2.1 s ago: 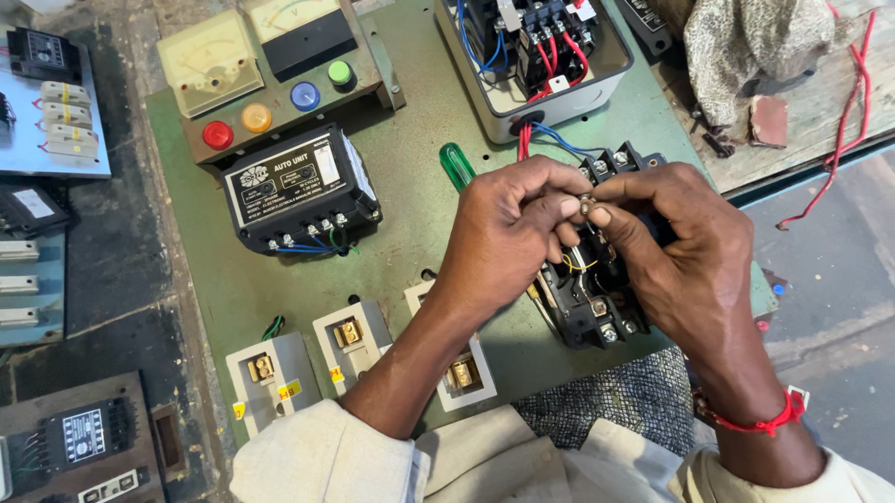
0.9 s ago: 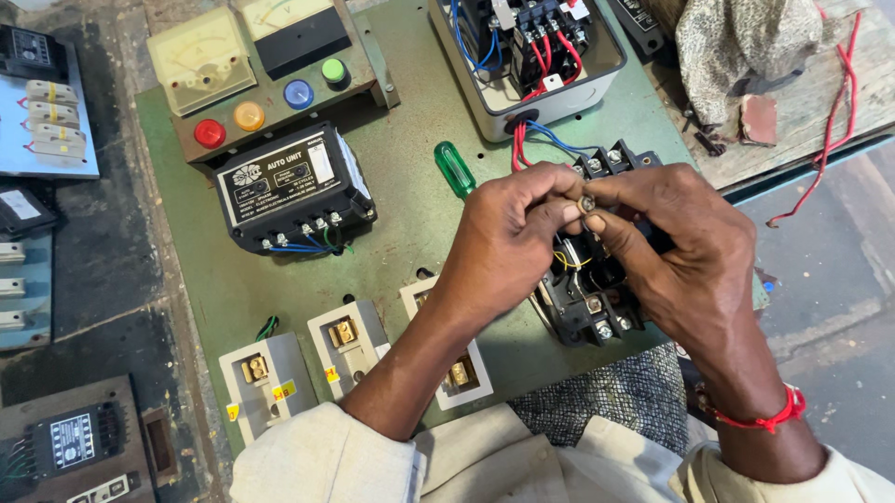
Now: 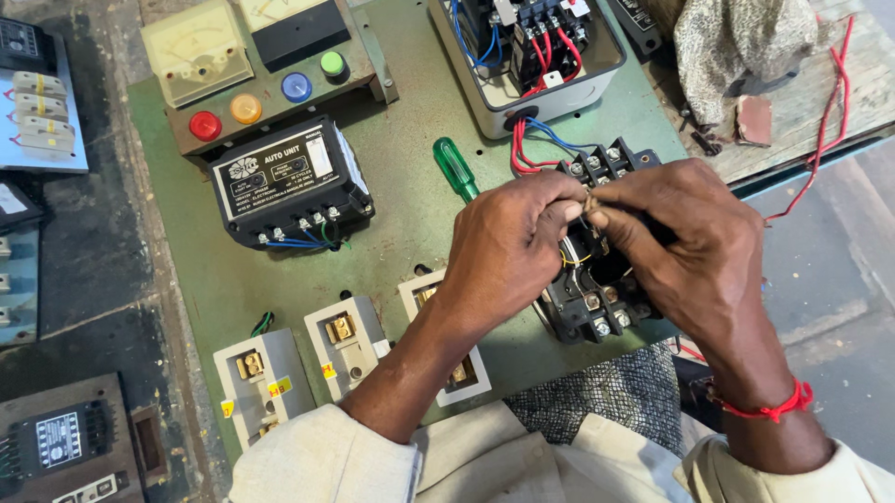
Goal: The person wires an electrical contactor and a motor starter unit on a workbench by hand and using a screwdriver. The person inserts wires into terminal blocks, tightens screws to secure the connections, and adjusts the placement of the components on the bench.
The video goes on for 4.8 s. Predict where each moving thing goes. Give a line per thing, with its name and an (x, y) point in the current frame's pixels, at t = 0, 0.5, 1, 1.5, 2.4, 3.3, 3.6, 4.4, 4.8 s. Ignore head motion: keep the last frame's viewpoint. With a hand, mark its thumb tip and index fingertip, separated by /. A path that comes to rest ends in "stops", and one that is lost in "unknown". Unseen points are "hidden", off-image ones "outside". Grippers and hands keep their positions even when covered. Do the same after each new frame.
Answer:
small metal terminal screw with washer: (589, 203) (581, 198) (570, 200) (563, 205) (558, 203) (561, 203) (562, 204) hidden hidden
left hand: (573, 208)/(581, 198) (525, 218)/(570, 182) (523, 216)/(564, 186) (528, 217)/(571, 195) (534, 226)/(564, 206) (540, 227)/(561, 192) (538, 231)/(562, 200) (541, 238)/(559, 189) (565, 228)/(560, 160)
right hand: (598, 214)/(605, 187) (589, 208)/(596, 188) (576, 207)/(588, 192) (577, 212)/(591, 197) (573, 209)/(583, 191) (573, 211)/(580, 194) (576, 213)/(583, 195) (580, 213)/(577, 196) (585, 211)/(580, 189)

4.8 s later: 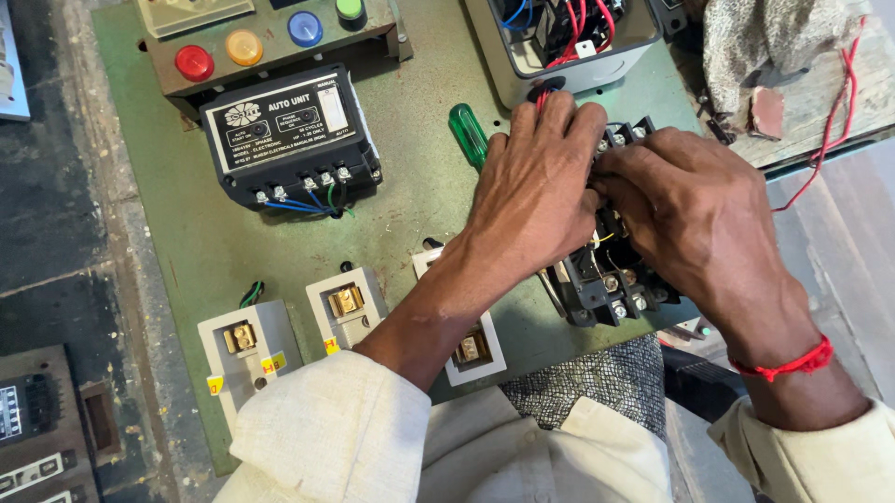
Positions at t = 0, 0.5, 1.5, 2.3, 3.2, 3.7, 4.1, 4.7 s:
green-handled screwdriver: (470, 137) (470, 137) (470, 137) (517, 218) (488, 177) (771, 66) (894, 50) (839, 80)
left hand: (580, 204)/(586, 132) (580, 202)/(582, 131) (577, 201)/(583, 133) (467, 167)/(501, 120) (487, 138)/(479, 87) (689, 33)/outside (595, 202)/(565, 126) (599, 196)/(557, 128)
right hand: (611, 187)/(609, 163) (610, 190)/(606, 169) (619, 195)/(600, 164) (612, 182)/(607, 162) (643, 138)/(628, 108) (698, 116)/(712, 70) (806, 63)/(876, 35) (763, 88)/(832, 67)

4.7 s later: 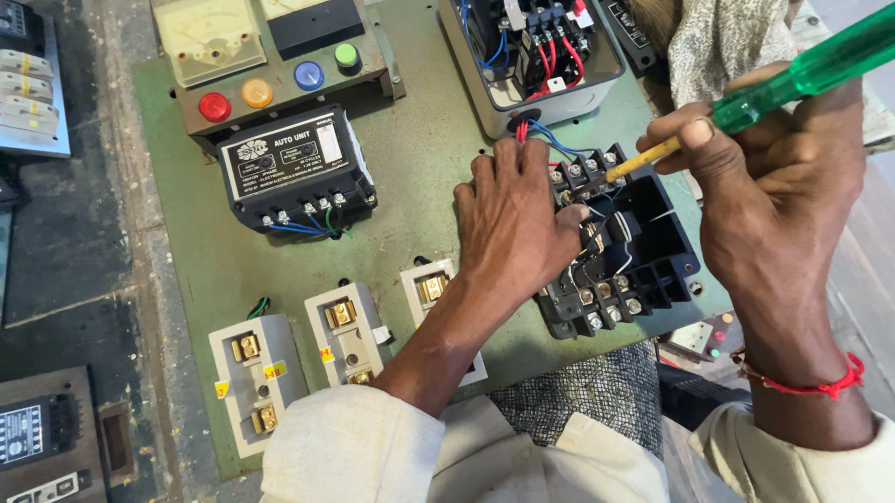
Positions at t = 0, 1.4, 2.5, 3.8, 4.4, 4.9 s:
green-handled screwdriver: (748, 108) (744, 110) (710, 101) (739, 101) (749, 118) (737, 140)
right hand: (697, 117)/(751, 99) (688, 121)/(736, 96) (615, 148)/(650, 121) (625, 142)/(642, 138) (634, 161)/(648, 135) (624, 165)/(647, 151)

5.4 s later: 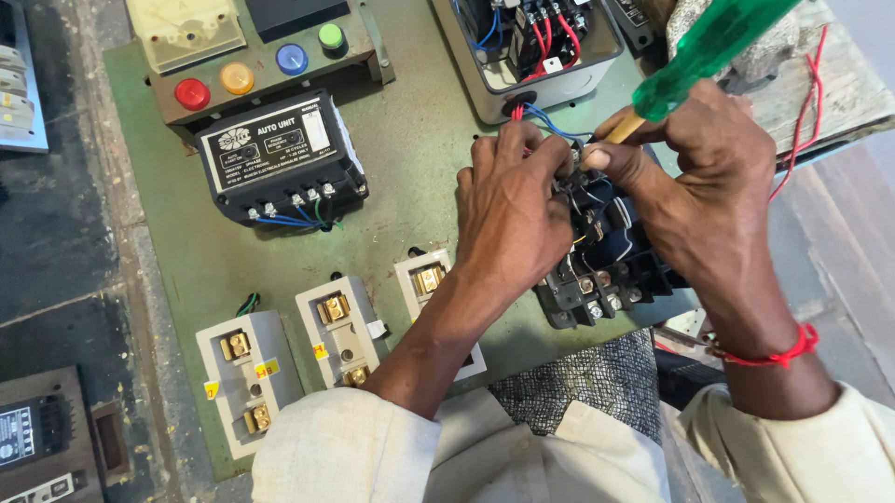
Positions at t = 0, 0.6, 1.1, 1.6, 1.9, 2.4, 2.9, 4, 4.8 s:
green-handled screwdriver: (668, 88) (700, 79) (696, 79) (707, 87) (697, 99) (687, 101) (697, 105) (713, 93) (723, 98)
left hand: (545, 212)/(562, 170) (553, 211)/(562, 160) (551, 208)/(560, 167) (554, 209)/(559, 172) (555, 208)/(559, 172) (558, 210)/(562, 166) (556, 211)/(563, 169) (568, 214)/(559, 169) (569, 209)/(553, 157)
right hand: (585, 151)/(611, 135) (605, 138)/(628, 122) (617, 134)/(630, 106) (627, 140)/(631, 116) (601, 150)/(626, 122) (614, 155)/(613, 134) (623, 157)/(620, 111) (625, 144)/(621, 99) (635, 142)/(634, 110)

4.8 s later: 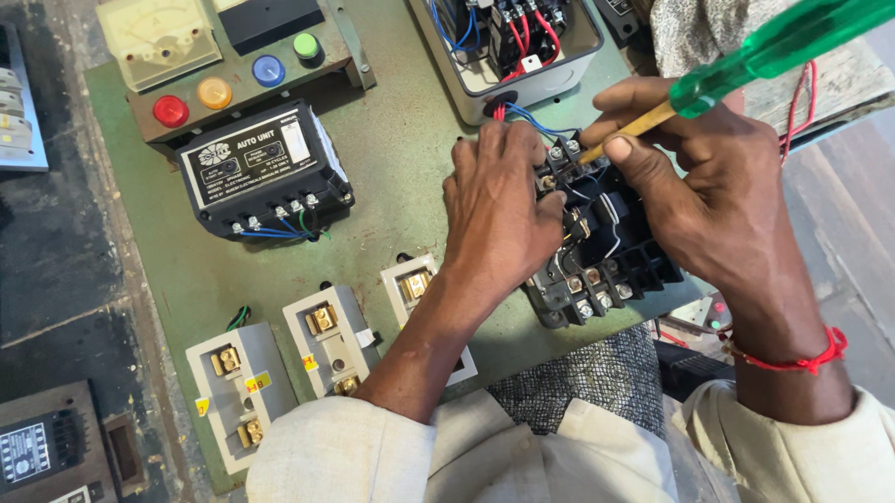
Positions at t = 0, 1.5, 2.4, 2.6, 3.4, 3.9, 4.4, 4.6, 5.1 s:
green-handled screwdriver: (703, 88) (689, 75) (688, 67) (689, 72) (676, 86) (703, 70) (705, 75) (685, 83) (699, 74)
left hand: (556, 206)/(537, 154) (555, 209)/(514, 146) stops
right hand: (616, 137)/(613, 104) (595, 138)/(627, 119) (589, 140)/(633, 102) (587, 141)/(600, 118) (575, 138)/(620, 120) (578, 130)/(610, 114) (598, 141)/(611, 118) (581, 142)/(621, 126) (603, 142)/(601, 98)

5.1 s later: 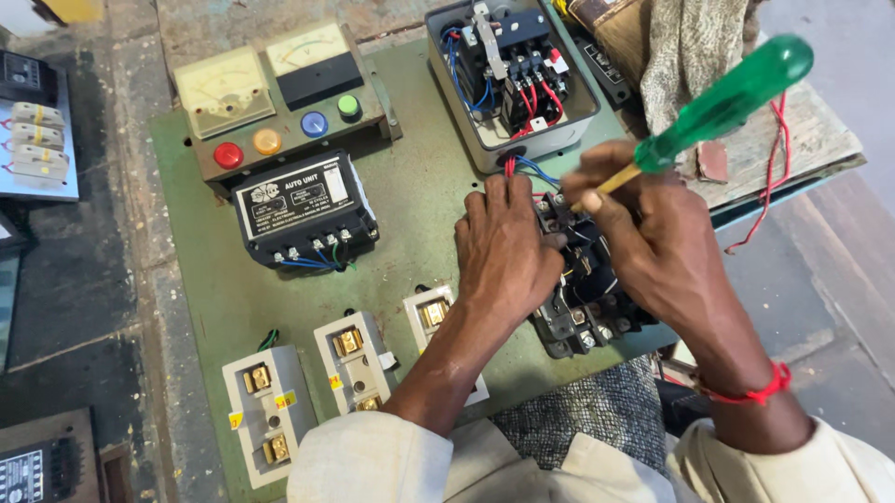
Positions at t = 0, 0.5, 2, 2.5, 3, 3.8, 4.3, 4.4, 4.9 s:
green-handled screwdriver: (667, 145) (661, 146) (674, 128) (658, 127) (634, 128) (662, 117) (650, 121) (655, 127) (662, 137)
left hand: (554, 241)/(524, 193) (557, 243)/(526, 195) (546, 241)/(526, 190) (542, 239)/(527, 190) (572, 193)/(570, 142) (603, 192)/(607, 196) (587, 184)/(601, 190) (582, 186)/(597, 189) (584, 194)/(602, 181)
right hand: (594, 194)/(593, 161) (579, 195)/(597, 187) (580, 191)/(612, 200) (577, 199)/(590, 186) (570, 196)/(587, 182) (689, 29)/(684, 146) (659, 43)/(650, 126) (655, 26)/(665, 115) (678, 45)/(670, 123)

